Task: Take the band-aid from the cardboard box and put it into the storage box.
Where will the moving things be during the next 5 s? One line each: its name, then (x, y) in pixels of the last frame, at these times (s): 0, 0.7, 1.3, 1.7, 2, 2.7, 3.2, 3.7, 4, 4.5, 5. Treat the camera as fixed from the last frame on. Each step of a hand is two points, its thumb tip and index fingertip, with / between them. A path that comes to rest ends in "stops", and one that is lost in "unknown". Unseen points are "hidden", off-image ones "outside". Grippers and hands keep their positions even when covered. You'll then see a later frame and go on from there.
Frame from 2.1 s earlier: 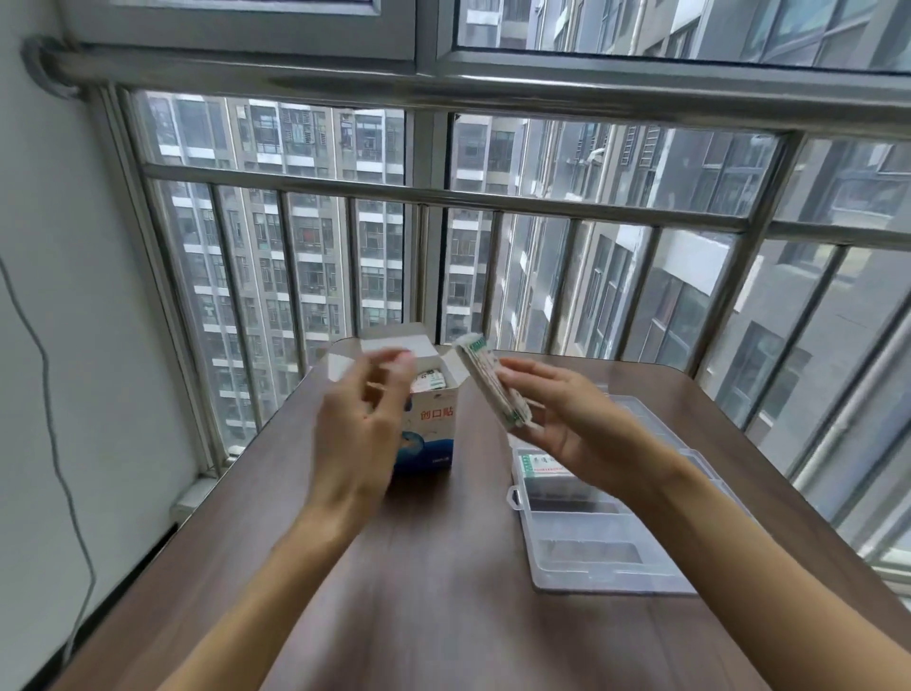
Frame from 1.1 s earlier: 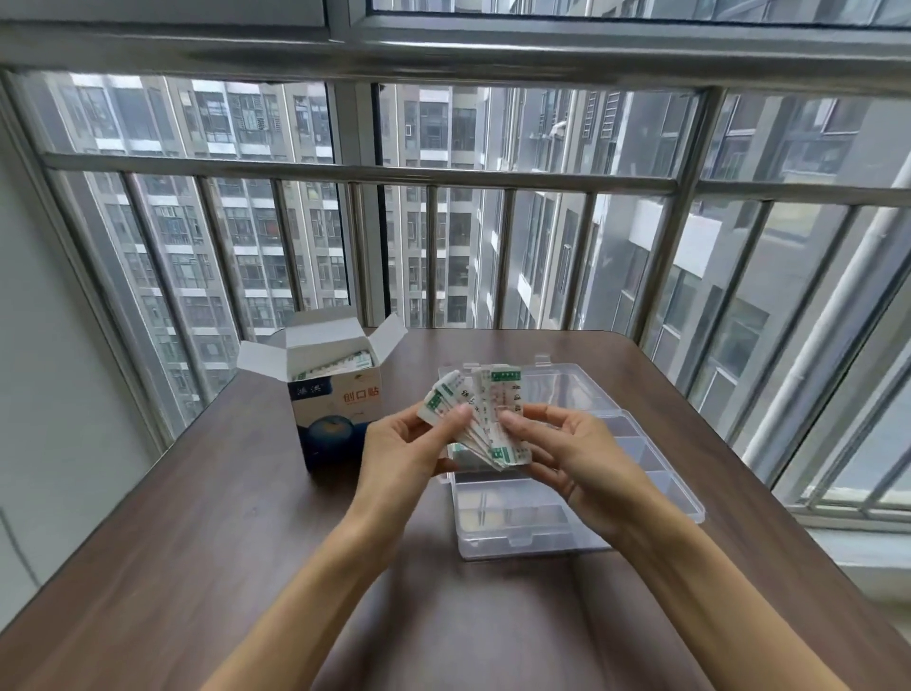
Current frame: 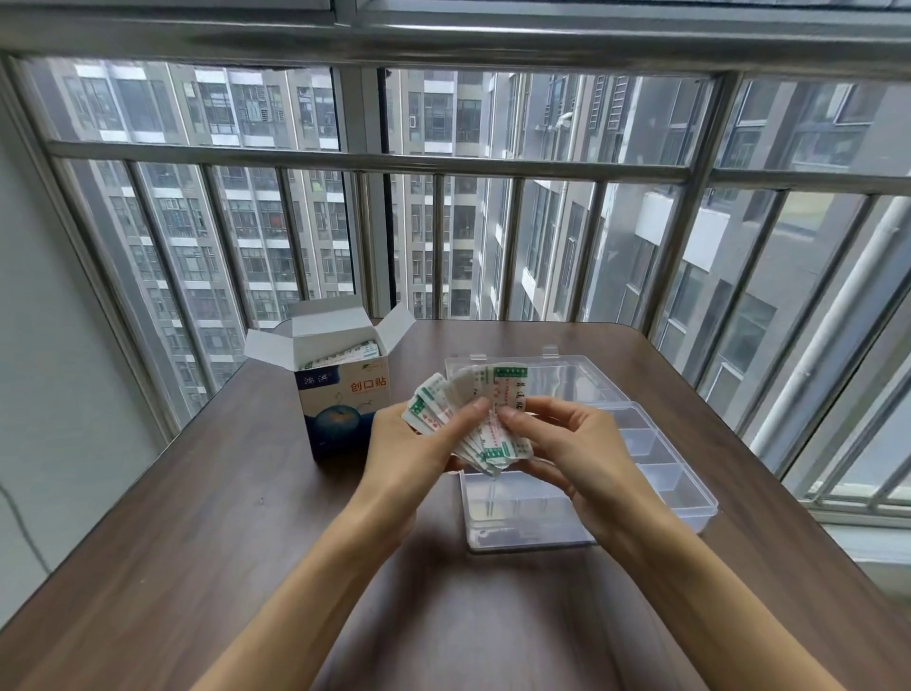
bunch of wrapped band-aids: (470, 416) (404, 410) (401, 408) (405, 410) (410, 414) (428, 410) (429, 418) (402, 401) (402, 402) (414, 401) (457, 408)
green and white wrapped band-aid: hidden (522, 412) (501, 467) (505, 484) (505, 484) (505, 484) (505, 484) (505, 484) hidden hidden hidden
green and white wrapped band-aid: hidden hidden hidden hidden hidden (471, 367) (459, 406) (507, 443) (499, 470) (503, 482) (503, 482)
left hand: (488, 404)/(488, 397) (423, 387)/(417, 396) (420, 385)/(412, 390) (423, 387)/(416, 393) (433, 388)/(426, 394) (445, 401)/(445, 401) (451, 401)/(453, 402) (415, 387)/(415, 391) (414, 387)/(415, 393) (432, 387)/(432, 393) (446, 406)/(459, 391)
right hand: (496, 413)/(495, 403) (530, 397)/(509, 386) (503, 451)/(480, 452) (498, 456)/(491, 457) (445, 419)/(444, 419) (484, 372)/(481, 368) (488, 390)/(462, 380) (524, 438)/(507, 428) (508, 460)/(494, 453) (473, 399)/(483, 395) (470, 412)/(463, 407)

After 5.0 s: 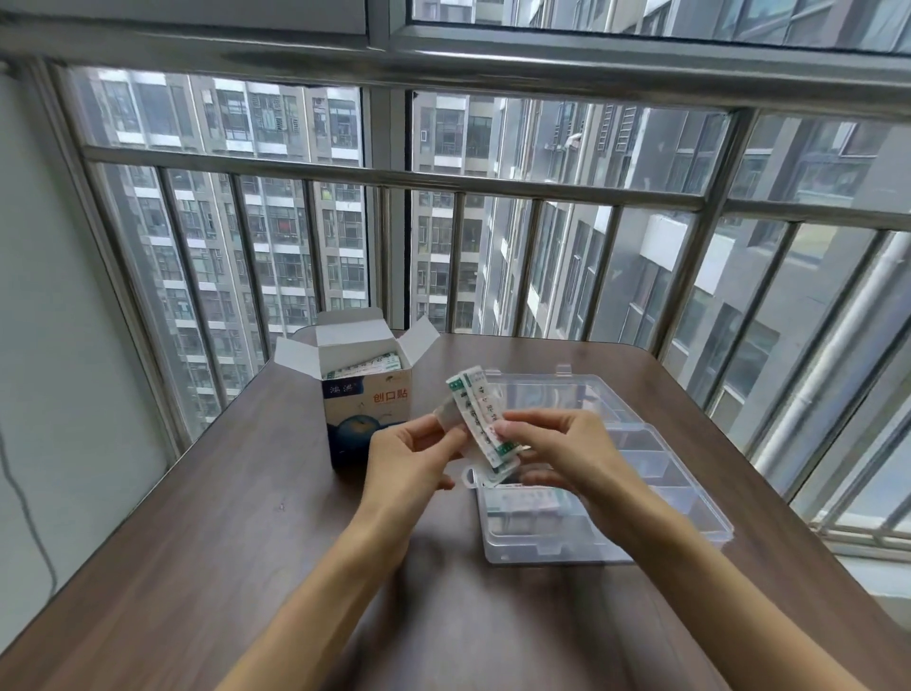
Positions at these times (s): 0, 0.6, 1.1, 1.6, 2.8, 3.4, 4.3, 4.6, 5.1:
bunch of wrapped band-aids: (480, 423) (494, 408) (519, 440) (515, 416) (527, 468) (518, 477) (529, 492) stops
left hand: (469, 420)/(483, 407) (456, 404)/(456, 389) (517, 435)/(517, 438) (513, 406)/(509, 408) (517, 462)/(511, 450) (523, 468)/(514, 475) (526, 494)/(519, 466) (522, 495)/(506, 494) (526, 491)/(512, 493)
right hand: (492, 427)/(485, 422) (535, 404)/(527, 396) (529, 432)/(490, 434) (532, 418)/(514, 392) (551, 452)/(524, 446) (524, 468)/(525, 469) (565, 475)/(568, 486) (576, 478)/(573, 497) (549, 477)/(543, 478)

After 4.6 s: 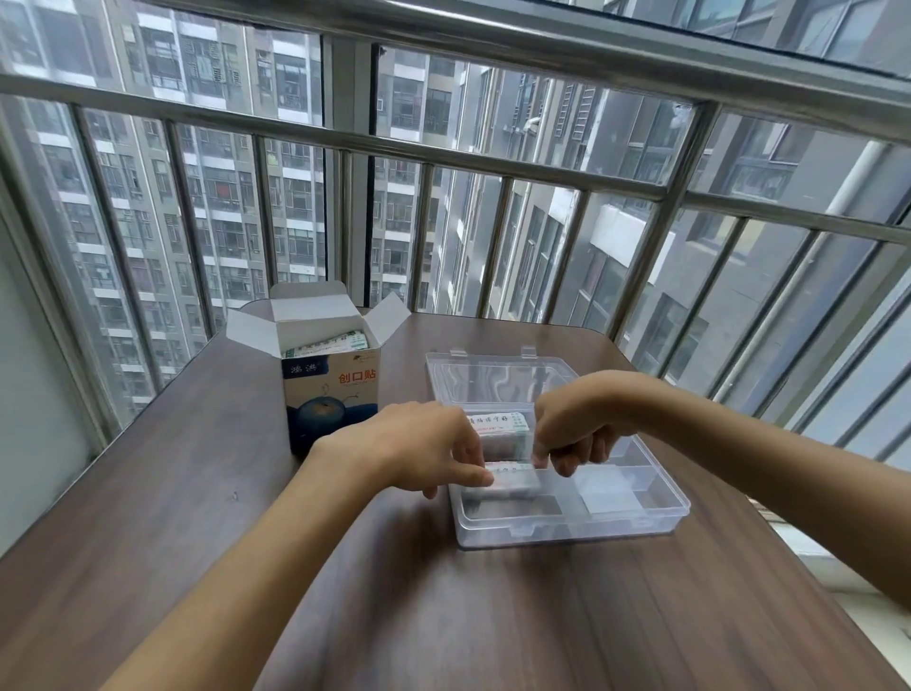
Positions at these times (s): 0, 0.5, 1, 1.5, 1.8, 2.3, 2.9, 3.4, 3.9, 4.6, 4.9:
bunch of wrapped band-aids: hidden hidden hidden (342, 373) (343, 375) (330, 337) (410, 373) (468, 399) (475, 407) (459, 418) (482, 407)
left hand: (495, 477)/(477, 477) (499, 474)/(483, 475) (318, 274)/(311, 271) (300, 357)/(274, 350) (303, 357)/(298, 342) (281, 358)/(276, 326) (410, 361)/(425, 348) (478, 398)/(482, 395) (482, 408)/(485, 399) (472, 404)/(480, 405) (470, 407)/(489, 404)
right hand: (546, 459)/(543, 479) (519, 459)/(513, 459) (414, 354)/(404, 348) (349, 352)/(335, 329) (348, 349)/(341, 341) (343, 345)/(337, 335) (422, 396)/(398, 387) (482, 408)/(473, 401) (496, 406)/(496, 390) (478, 420)/(463, 411) (499, 405)/(487, 402)

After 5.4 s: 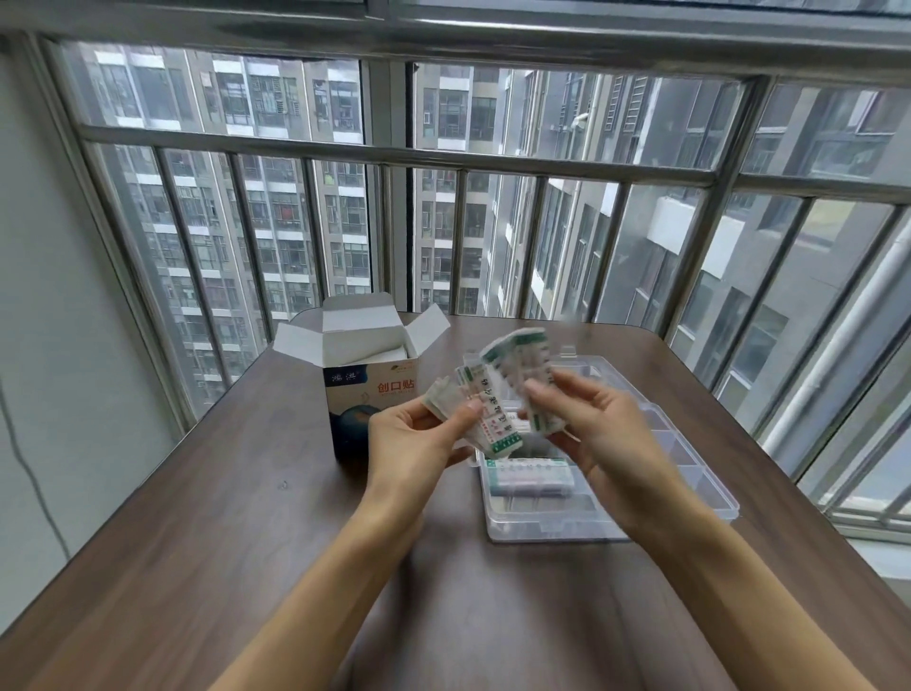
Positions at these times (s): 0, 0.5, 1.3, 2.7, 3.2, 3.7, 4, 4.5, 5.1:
bunch of wrapped band-aids: (474, 410) (465, 403) (427, 396) (492, 377) (507, 424) (532, 449) (531, 469) stops
few wrapped band-aids: (525, 378) (506, 401) (518, 464) (532, 474) (532, 474) (532, 474) hidden hidden hidden
left hand: (482, 402)/(483, 394) (495, 400)/(499, 391) (433, 380)/(429, 371) (420, 347)/(477, 379) (490, 423)/(500, 403) (515, 439)/(518, 429) (528, 445)/(522, 443) (531, 472)/(515, 461) (529, 468)/(515, 463)
right hand: (522, 390)/(514, 369) (505, 394)/(500, 385) (534, 444)/(510, 449) (520, 379)/(512, 375) (554, 413)/(519, 406) (547, 436)/(530, 428) (534, 443)/(522, 444) (532, 456)/(538, 455) (568, 453)/(585, 469)

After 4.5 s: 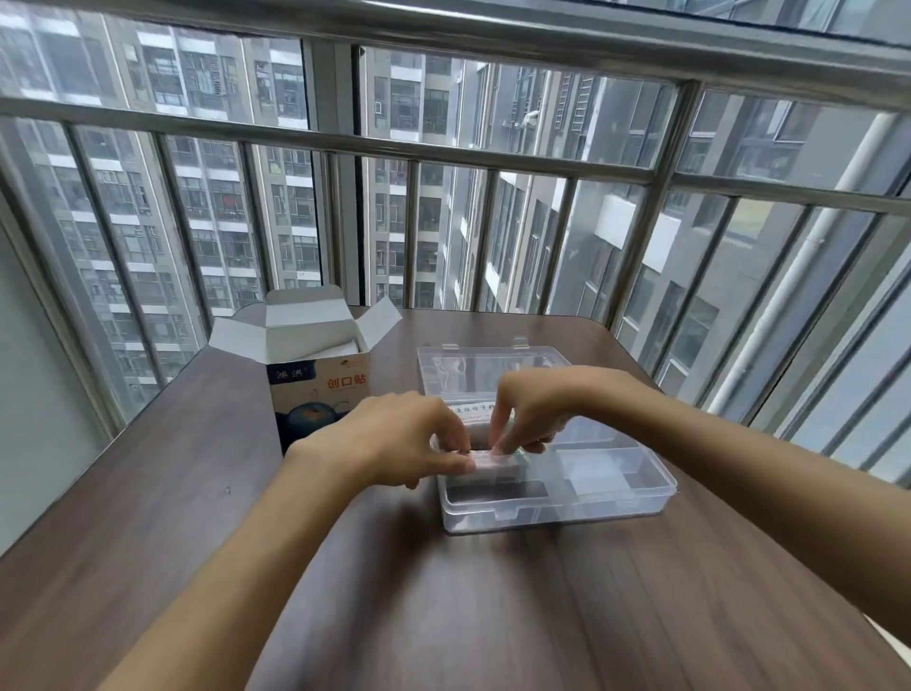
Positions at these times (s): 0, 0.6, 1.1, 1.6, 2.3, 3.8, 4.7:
bunch of wrapped band-aids: hidden hidden hidden hidden (312, 401) (477, 398) (477, 408)
left hand: (485, 462)/(470, 452) (483, 459)/(470, 454) (484, 447)/(466, 441) (282, 358)/(229, 318) (262, 360)/(304, 412) (462, 399)/(460, 371) (469, 398)/(468, 400)
right hand: (486, 447)/(493, 445) (521, 442)/(537, 456) (497, 422)/(523, 431) (367, 381)/(336, 368) (328, 364)/(326, 364) (492, 407)/(481, 402) (491, 403)/(470, 407)

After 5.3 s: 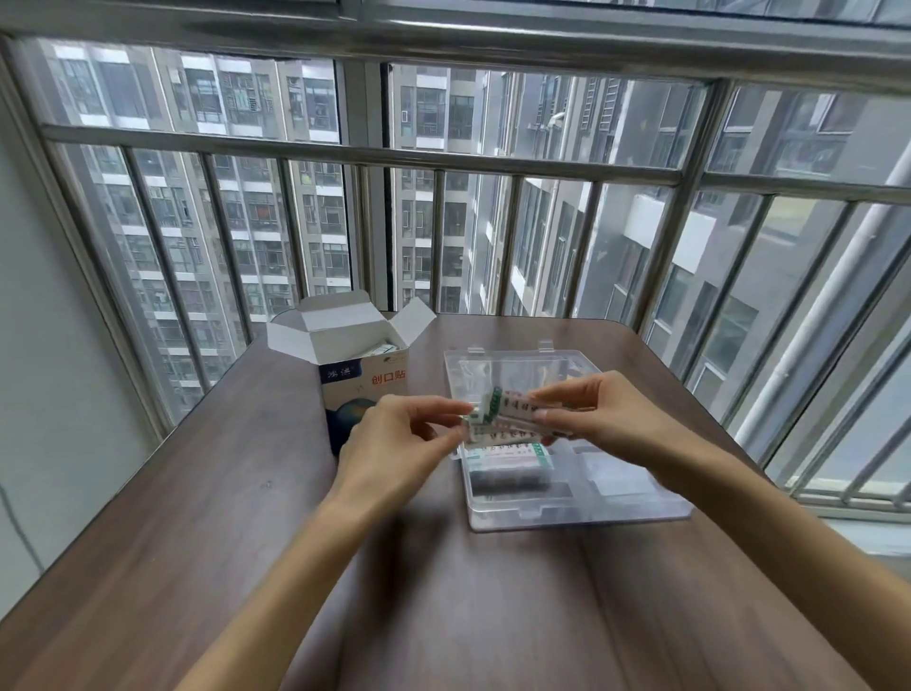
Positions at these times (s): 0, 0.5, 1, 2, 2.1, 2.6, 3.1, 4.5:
bunch of wrapped band-aids: (512, 417) (497, 450) (501, 452) (505, 452) (502, 450) (474, 453) stops
bunch of wrapped band-aids: hidden hidden hidden hidden hidden hidden (375, 405) (379, 324)
left hand: (476, 426)/(480, 406) (479, 411)/(481, 410) (496, 440)/(493, 438) (485, 432)/(498, 433) (482, 427)/(496, 421) (285, 334)/(228, 339) (322, 370)/(343, 348) (275, 347)/(248, 335)
right hand: (532, 417)/(520, 400) (507, 435)/(498, 437) (499, 441)/(522, 425) (516, 449)/(516, 444) (512, 443)/(516, 438) (377, 357)/(364, 325) (393, 379)/(382, 385) (383, 335)/(368, 317)

